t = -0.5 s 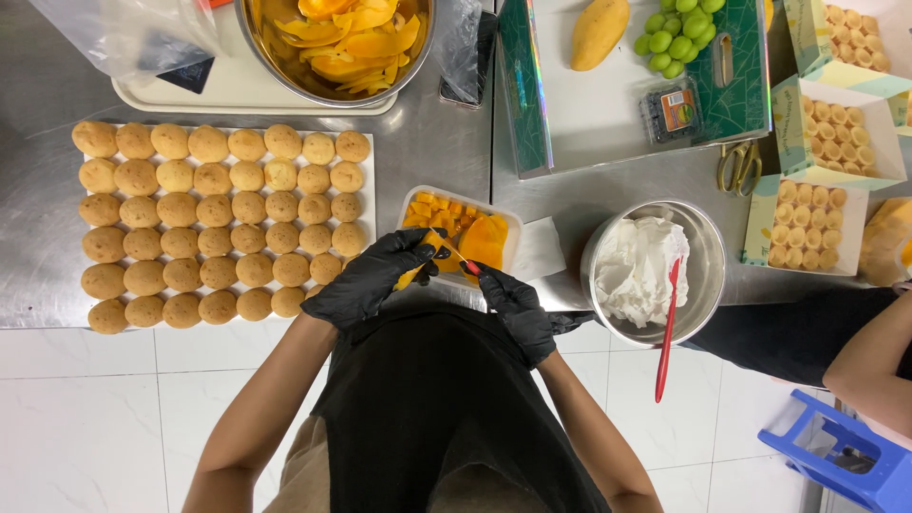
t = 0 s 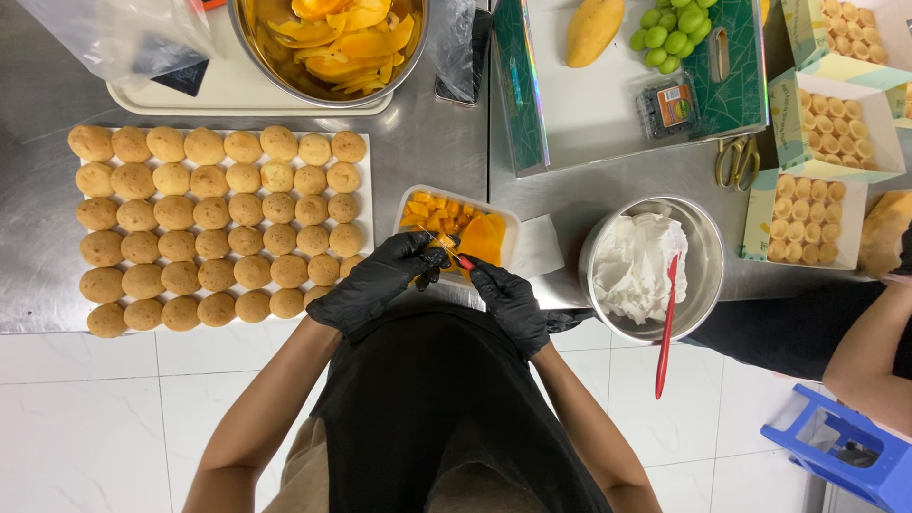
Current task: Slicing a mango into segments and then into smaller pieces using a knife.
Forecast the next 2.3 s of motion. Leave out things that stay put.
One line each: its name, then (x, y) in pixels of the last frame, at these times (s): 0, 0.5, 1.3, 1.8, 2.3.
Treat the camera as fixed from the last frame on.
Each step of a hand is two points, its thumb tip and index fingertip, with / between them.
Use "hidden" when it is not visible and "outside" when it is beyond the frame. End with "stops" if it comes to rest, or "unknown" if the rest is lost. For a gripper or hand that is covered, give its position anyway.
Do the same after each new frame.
peeled mango slice: (439, 247) (415, 256) (425, 257) (414, 251) (429, 258)
left hand: (439, 252)/(446, 255) (423, 249)/(431, 237) (436, 251)/(454, 238) (420, 250)/(435, 229) (435, 247)/(457, 232)

